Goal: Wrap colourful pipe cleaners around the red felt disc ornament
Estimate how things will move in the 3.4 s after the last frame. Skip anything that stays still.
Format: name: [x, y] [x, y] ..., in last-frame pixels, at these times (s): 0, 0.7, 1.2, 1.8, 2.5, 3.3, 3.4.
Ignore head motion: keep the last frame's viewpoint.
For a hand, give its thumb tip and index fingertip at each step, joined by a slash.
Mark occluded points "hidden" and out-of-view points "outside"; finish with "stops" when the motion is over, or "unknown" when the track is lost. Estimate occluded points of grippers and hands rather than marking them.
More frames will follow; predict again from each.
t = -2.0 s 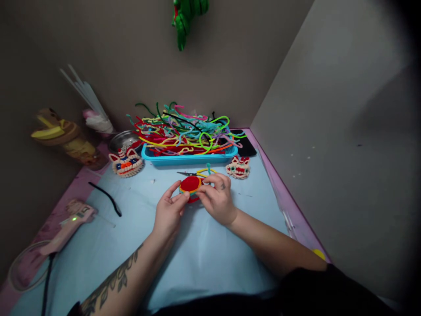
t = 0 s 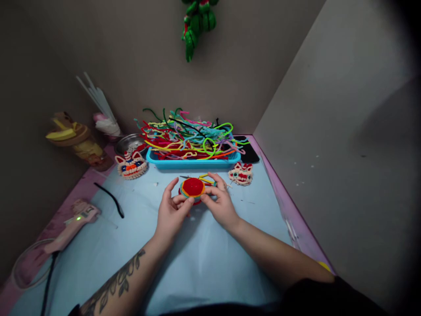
left hand: [194, 197]/[179, 180] [196, 199]/[178, 180] [194, 195]/[184, 185] [194, 195]/[182, 182] [186, 192]/[179, 180] stops

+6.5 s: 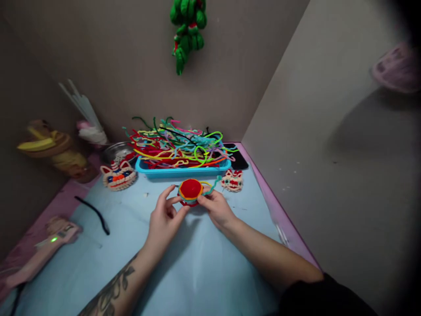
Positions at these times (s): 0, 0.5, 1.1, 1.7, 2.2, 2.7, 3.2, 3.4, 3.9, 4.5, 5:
red disc ornament wrapped with pipe cleaners: [191, 191] [186, 198] [182, 198] [183, 198] [181, 198] [186, 202] [182, 197] [182, 198] stops
left hand: [187, 206]/[173, 187] [189, 206]/[178, 190] [184, 203]/[174, 189] [185, 204]/[174, 189] [183, 204]/[173, 189] [189, 208]/[183, 193] [181, 201]/[174, 190] [182, 202]/[176, 191] [185, 203]/[179, 192] [186, 206]/[175, 192] [186, 206]/[176, 194]
right hand: [197, 196]/[198, 195] [190, 205]/[189, 204] [202, 191]/[202, 189] [199, 202]/[192, 202] [194, 207]/[194, 208] [195, 210]/[188, 212] [198, 207]/[195, 198] [194, 207]/[191, 200] [195, 207]/[189, 205] [187, 215]/[184, 211] [186, 215]/[186, 215]

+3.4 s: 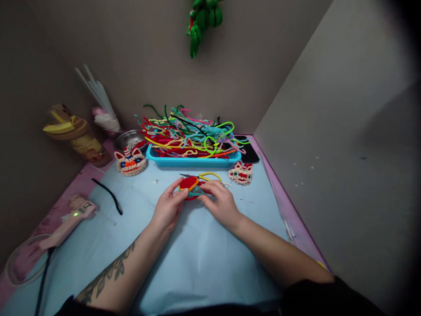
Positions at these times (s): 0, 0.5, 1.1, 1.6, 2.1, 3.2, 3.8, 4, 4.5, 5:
right hand: [201, 195]/[199, 188] [202, 195]/[197, 193] [194, 203]/[192, 199] [194, 202]/[193, 202] [202, 202]/[199, 203] [204, 193]/[199, 194] [202, 194]/[197, 193] [201, 193]/[197, 192] [201, 192]/[200, 193] [200, 194]/[198, 198]

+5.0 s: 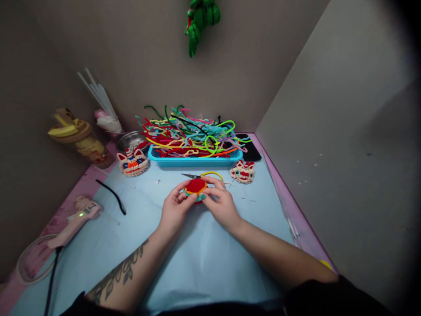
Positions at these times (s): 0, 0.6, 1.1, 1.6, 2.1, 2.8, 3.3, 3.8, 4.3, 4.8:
red disc ornament wrapped with pipe cleaners: [197, 189] [194, 187] [186, 184] [192, 186] [196, 188] [195, 195] [190, 193] [198, 199] [201, 208] [192, 194]
left hand: [198, 194]/[189, 182] [196, 193]/[187, 181] [189, 188]/[177, 176] [193, 190]/[182, 177] [193, 190]/[187, 179] [182, 184]/[180, 177] [190, 192]/[189, 180] [203, 207]/[200, 198] [201, 211]/[197, 204] [194, 195]/[187, 191]
right hand: [202, 193]/[199, 198] [201, 193]/[202, 196] [205, 203]/[202, 206] [191, 203]/[198, 194] [201, 195]/[202, 202] [202, 197]/[205, 202] [206, 189]/[203, 182] [202, 192]/[205, 198] [200, 197]/[200, 200] [199, 199]/[196, 196]

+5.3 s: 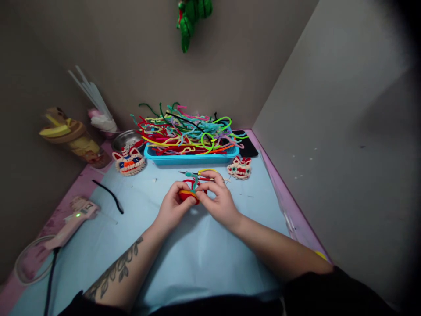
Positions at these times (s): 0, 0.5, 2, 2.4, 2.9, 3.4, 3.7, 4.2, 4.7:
red disc ornament wrapped with pipe cleaners: [189, 193] [190, 191] [188, 193] [193, 179] [187, 183] [190, 185] [191, 185] stops
left hand: [196, 197]/[188, 193] [187, 187]/[181, 190] [179, 185]/[173, 176] [187, 187]/[179, 178] [187, 185]/[180, 176] [192, 190]/[183, 177] [194, 191]/[184, 176] [194, 192]/[184, 176] [185, 188]/[174, 176]
right hand: [199, 192]/[196, 193] [202, 186]/[200, 179] [197, 194]/[195, 187] [197, 190]/[199, 184] [194, 195]/[197, 184] [197, 190]/[196, 191] [197, 188]/[201, 195] [198, 185]/[194, 185] [201, 182]/[205, 186]

